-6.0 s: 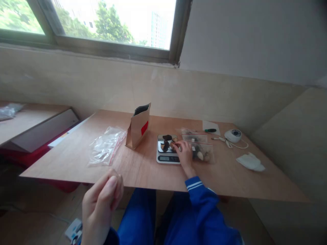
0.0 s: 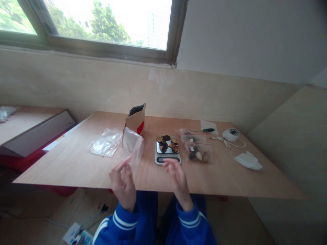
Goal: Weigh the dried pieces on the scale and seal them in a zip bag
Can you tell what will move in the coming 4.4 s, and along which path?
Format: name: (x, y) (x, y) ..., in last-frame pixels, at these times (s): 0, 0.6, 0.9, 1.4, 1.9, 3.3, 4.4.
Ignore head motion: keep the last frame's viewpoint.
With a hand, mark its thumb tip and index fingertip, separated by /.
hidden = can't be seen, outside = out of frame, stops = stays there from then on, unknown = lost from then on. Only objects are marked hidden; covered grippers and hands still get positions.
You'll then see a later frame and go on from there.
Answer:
clear zip bag: (132, 148) (146, 164) (144, 155) (144, 153) stops
orange-brown dried peel pieces: (174, 145) (174, 145) (174, 143) (172, 144) (176, 140) (143, 152) (145, 156)
dark dried peel pieces: (163, 146) (163, 146) (163, 146) (163, 146) (163, 146) (166, 146) (144, 150)
left hand: (126, 168)/(126, 159) (131, 162)/(129, 162) (136, 155)/(135, 159) (136, 149)/(136, 154) (140, 147)/(140, 151) (136, 147)/(137, 150) (136, 147)/(138, 150)
right hand: (172, 164)/(166, 162) (165, 162)/(162, 158) (171, 147)/(172, 138) (171, 146)/(168, 141) (174, 140)/(172, 138) (163, 148)/(162, 141) (162, 139)/(162, 138)

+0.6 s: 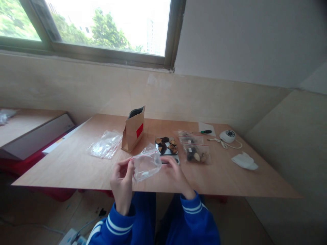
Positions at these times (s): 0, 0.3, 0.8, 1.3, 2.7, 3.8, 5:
clear zip bag: (146, 164) (144, 155) (144, 153) (146, 151) (143, 151) (144, 152) (147, 165)
orange-brown dried peel pieces: (173, 147) (173, 144) (171, 145) (175, 141) (143, 153) (145, 156) hidden
dark dried peel pieces: (162, 148) (162, 148) (162, 148) (162, 148) (165, 147) (144, 151) hidden
left hand: (131, 162)/(129, 162) (136, 155)/(135, 159) (137, 149)/(136, 154) (140, 147)/(140, 151) (136, 148)/(137, 151) (136, 148)/(137, 151) (142, 147)/(148, 152)
right hand: (164, 162)/(161, 159) (170, 148)/(171, 139) (170, 147)/(168, 142) (173, 141)/(171, 139) (162, 149)/(161, 142) (161, 141)/(161, 139) (162, 150)/(160, 151)

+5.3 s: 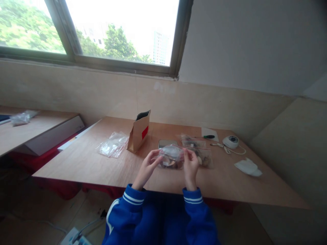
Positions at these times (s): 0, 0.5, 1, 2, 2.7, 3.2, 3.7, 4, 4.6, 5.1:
clear zip bag: (171, 157) (174, 166) (173, 172) (168, 168) (169, 175) (167, 171) stops
left hand: (161, 156)/(162, 152) (162, 156)/(163, 159) (158, 156)/(159, 159) (149, 157)/(149, 158) (148, 162)/(148, 162) (146, 162)/(148, 161) (146, 163)/(144, 162) (145, 162)/(145, 161) (151, 164)/(150, 163) (154, 165)/(154, 164)
right hand: (184, 149)/(183, 151) (195, 155)/(192, 157) (191, 160)/(188, 160) (188, 158)/(184, 157) (193, 163)/(189, 164) (187, 160)/(184, 159) (184, 162)/(180, 161) (183, 162)/(180, 161) (186, 162)/(184, 161) (179, 165)/(176, 165)

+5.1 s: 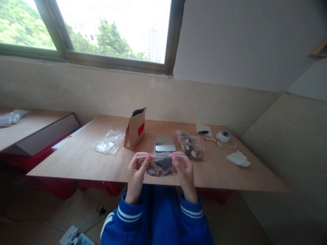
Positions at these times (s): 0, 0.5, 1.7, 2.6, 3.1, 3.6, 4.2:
clear zip bag: (161, 165) (161, 166) (162, 170) (163, 169) (161, 168) (164, 170) (198, 158)
left hand: (149, 157)/(150, 157) (150, 157)/(150, 156) (159, 161)/(159, 159) (162, 161)/(162, 161) (161, 159)/(160, 160) (157, 157)/(162, 158) (135, 146)/(118, 138)
right hand: (173, 156)/(171, 157) (174, 156)/(172, 159) (167, 160)/(166, 160) (164, 159)/(163, 160) (162, 158)/(161, 159) (169, 158)/(168, 159) (197, 152)/(211, 148)

